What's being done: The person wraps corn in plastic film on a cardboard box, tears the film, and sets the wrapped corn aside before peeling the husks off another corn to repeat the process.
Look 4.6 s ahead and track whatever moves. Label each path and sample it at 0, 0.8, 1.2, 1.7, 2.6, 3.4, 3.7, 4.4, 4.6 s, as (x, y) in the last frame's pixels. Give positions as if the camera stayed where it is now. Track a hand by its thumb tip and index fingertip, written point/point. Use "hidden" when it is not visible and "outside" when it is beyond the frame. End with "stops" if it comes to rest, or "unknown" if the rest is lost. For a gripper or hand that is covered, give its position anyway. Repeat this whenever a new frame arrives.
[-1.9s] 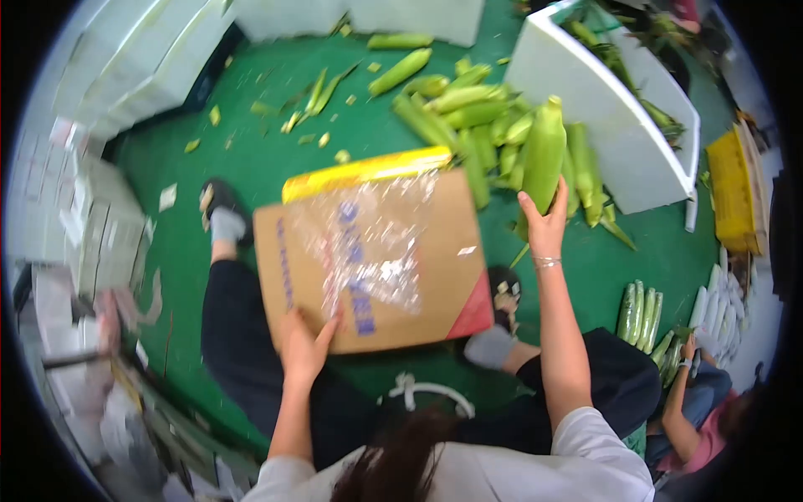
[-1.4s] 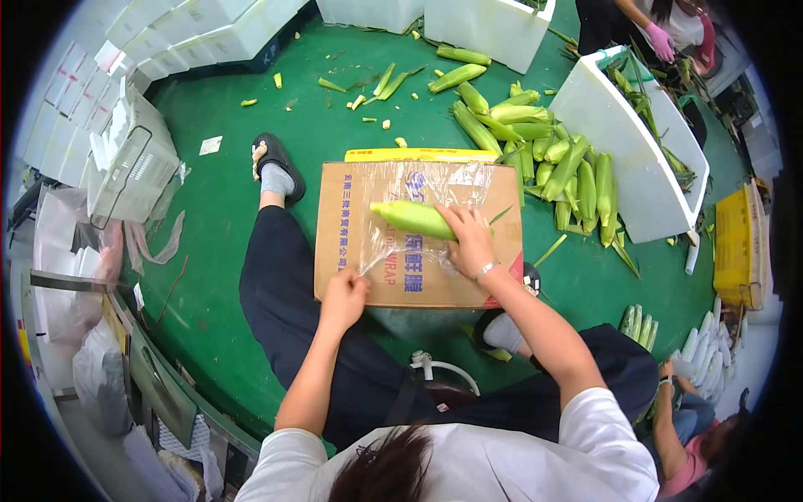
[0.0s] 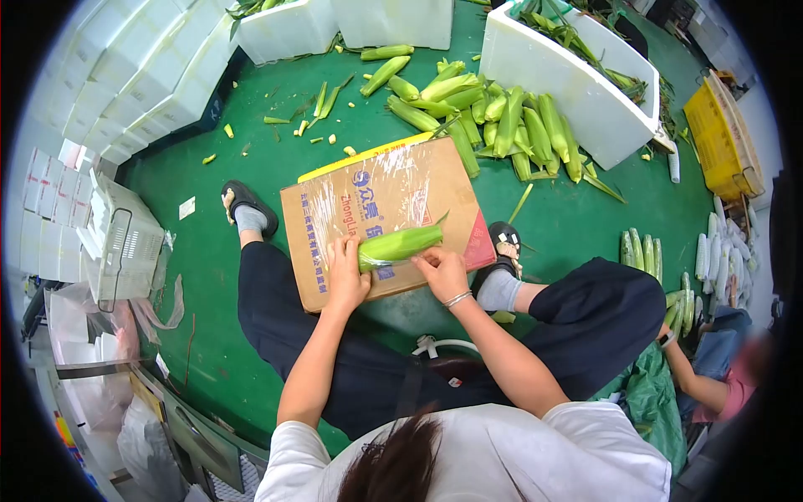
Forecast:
green ear of corn: (399, 246) (403, 246) (401, 245) (414, 277) (393, 233) (434, 265) (566, 204) hidden hidden
green ear of corn: (553, 125) (553, 125) (553, 125) (553, 125) (553, 125) (553, 125) (553, 125) (552, 117) (513, 98)
clear plastic film sheet: (373, 203) (377, 202) (376, 200) (385, 217) (361, 188) (433, 175) (433, 175) (385, 185) (374, 187)
left hand: (363, 271)/(360, 241) (363, 271)/(363, 241) (363, 271)/(362, 241) (370, 295)/(382, 266) (382, 250)/(370, 223) (377, 216)/(387, 217) (582, 189)/(576, 199) (323, 256)/(316, 252) (347, 257)/(318, 252)
right hand: (412, 260)/(423, 258) (418, 263)/(426, 265) (412, 259)/(417, 264) (456, 246)/(455, 251) (369, 220)/(359, 213) (488, 259)/(478, 290) (532, 236)/(522, 239) (545, 132)/(564, 132) (506, 121)/(522, 111)

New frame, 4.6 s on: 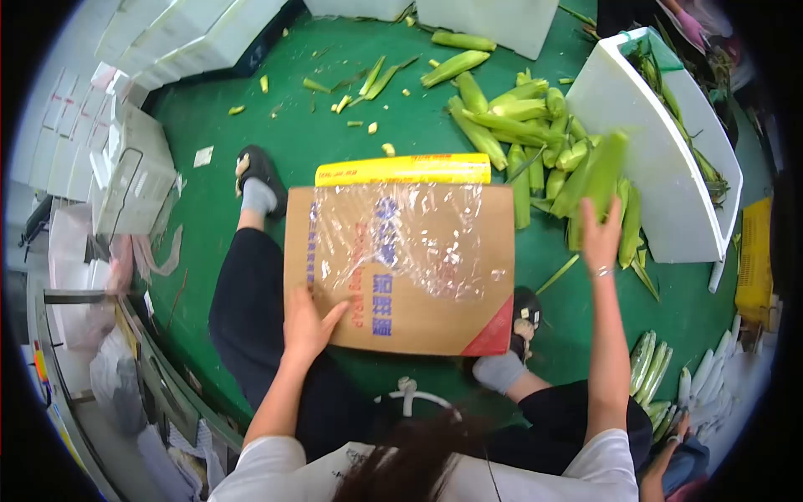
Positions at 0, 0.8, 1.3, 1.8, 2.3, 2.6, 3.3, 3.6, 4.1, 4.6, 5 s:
green ear of corn: (605, 173) (394, 290) (399, 359) (412, 303) (404, 426) (463, 389) (634, 389) hidden hidden hidden hidden
green ear of corn: hidden (631, 229) (631, 229) (631, 229) (631, 229) (631, 229) (631, 229) (630, 215) (359, 202) (374, 256) (398, 282)
clear plastic film sheet: (395, 241) (355, 251) (388, 270) (426, 247) (414, 247) (414, 247) (414, 247) (400, 233) (383, 227) (375, 223) (388, 229)
left hand: (342, 304)/(311, 287) (381, 296)/(379, 272) (383, 373)/(392, 346) (394, 321)/(389, 286) (379, 421)/(374, 415) (456, 393)/(454, 372) (527, 307)/(528, 295) (305, 288)/(299, 281) (342, 271)/(326, 271) (367, 262)/(358, 241) (371, 301)/(367, 258)
right hand: (586, 201)/(607, 190) (407, 292)/(412, 263) (430, 355)/(430, 347) (366, 261)/(370, 248) (399, 376)/(399, 370) (527, 357)/(515, 363) (657, 317)/(649, 311) (620, 236)/(632, 232) (401, 224)/(390, 182) (393, 268)/(380, 230) (497, 276)/(496, 270)

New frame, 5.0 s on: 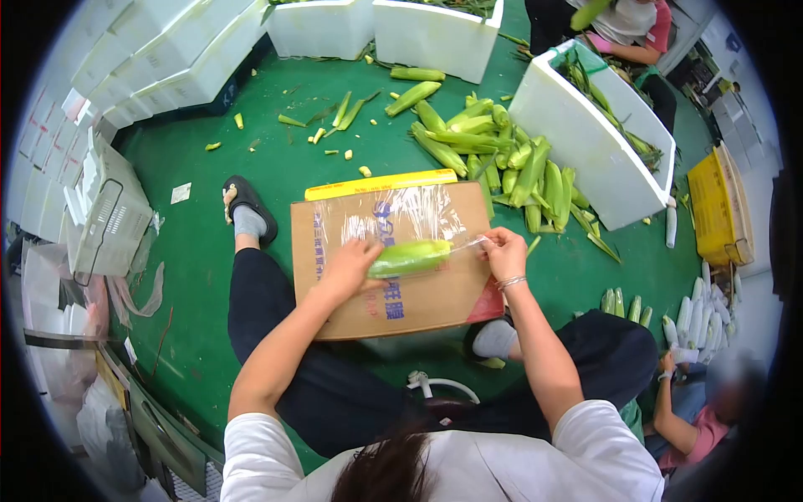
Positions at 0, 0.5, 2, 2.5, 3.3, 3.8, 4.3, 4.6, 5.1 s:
green ear of corn: (409, 257) (413, 260) (616, 312) hidden hidden hidden hidden hidden hidden
green ear of corn: (566, 196) (566, 196) (566, 196) (556, 174) (411, 269) (425, 298) (399, 274) (408, 280) (419, 401)
clear plastic film sheet: (389, 222) (385, 222) (434, 234) (403, 244) (390, 224) (399, 239) (389, 224) (388, 220) (396, 244)
left hand: (385, 283)/(379, 243) (404, 279)/(392, 251) (574, 281)/(566, 270) (346, 297)/(325, 295) (397, 265)/(384, 252) (390, 320)/(393, 292) (391, 274)/(370, 241) (403, 293)/(392, 259) (419, 418)/(394, 411)
right hand: (483, 243)/(481, 239) (409, 221)/(418, 204) (610, 301)/(597, 299) (553, 176)/(557, 185) (432, 282)/(423, 249) (494, 290)/(496, 289) (416, 236)/(430, 213) (382, 256)/(372, 245) (427, 336)/(426, 339)

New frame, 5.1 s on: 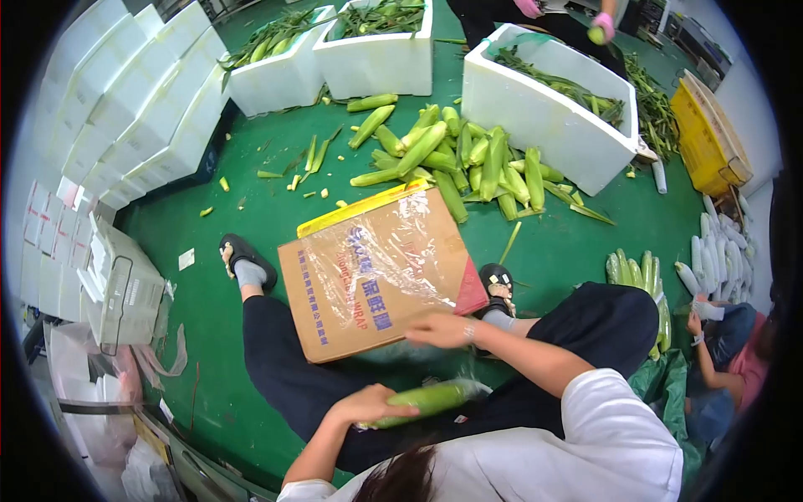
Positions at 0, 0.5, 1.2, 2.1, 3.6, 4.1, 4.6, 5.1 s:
green ear of corn: (424, 402) (527, 256) (584, 258) stops
green ear of corn: (493, 163) (493, 163) (493, 166) (385, 283) (456, 408) (459, 292) (600, 254) (600, 254)
green ear of corn: hidden hidden (534, 178) (534, 178) (534, 178) (534, 178) (534, 178) (494, 132)
left hand: (414, 413)/(396, 412) (547, 240)/(550, 250) (353, 311)/(329, 313) (379, 300)/(366, 276) (450, 402)/(442, 422) (487, 242)/(482, 243) (467, 237)/(465, 231) (348, 315)/(323, 309)
right hand: (407, 336)/(412, 341) (520, 286)/(508, 293) (480, 176)/(498, 173) (391, 285)/(380, 253) (379, 307)/(370, 283) (497, 304)/(484, 313) (577, 213)/(577, 218) (478, 170)/(493, 145)

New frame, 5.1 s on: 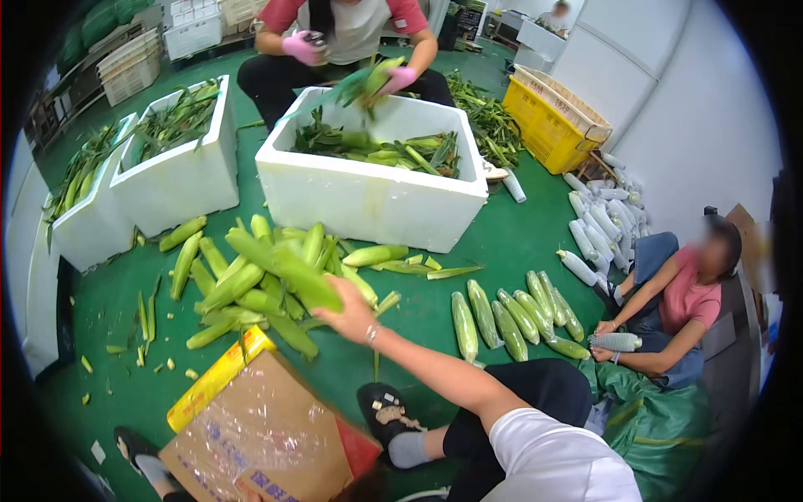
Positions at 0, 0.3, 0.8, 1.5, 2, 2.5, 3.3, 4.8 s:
green ear of corn: (299, 276) (191, 434) (221, 464) (258, 470) outside (281, 478) hidden hidden
clear plastic film sheet: (245, 433) (240, 450) (238, 451) (229, 445) (244, 463) (232, 446) (257, 478) (253, 434)
left hand: (259, 498)/(235, 498) (244, 495)/(246, 501) (247, 498)/outside (271, 490)/(234, 467) outside/(284, 500) (276, 489)/(259, 474) unknown
right hand: (298, 332)/(304, 288) (230, 446)/(208, 415) (253, 458)/(222, 445) (291, 480)/(281, 460) (302, 499)/(295, 485) (245, 473)/(240, 466) unknown

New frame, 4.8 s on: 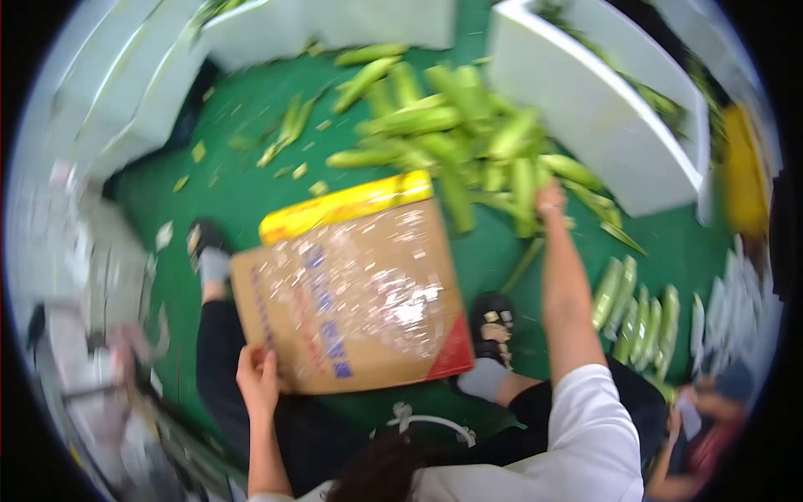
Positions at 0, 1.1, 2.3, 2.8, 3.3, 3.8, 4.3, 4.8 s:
green ear of corn: (543, 182) (339, 359) (341, 381) (375, 367) outside outside outside outside
clear plastic film sheet: (358, 286) (309, 315) (327, 311) (315, 295) (341, 318) (318, 376) (341, 367) (341, 367)
left hand: (273, 353)/(266, 347) (292, 345)/(293, 337) (347, 393)/(330, 360) (357, 392)/(341, 367) (289, 487)/(298, 482) outside outside outside
right hand: (538, 189)/(550, 186) (377, 368)/(348, 337) (369, 355)/(382, 340) (329, 346)/(320, 319) (348, 390)/(330, 356) (344, 450)/(324, 426) (372, 460)/(375, 462) outside/(409, 496)

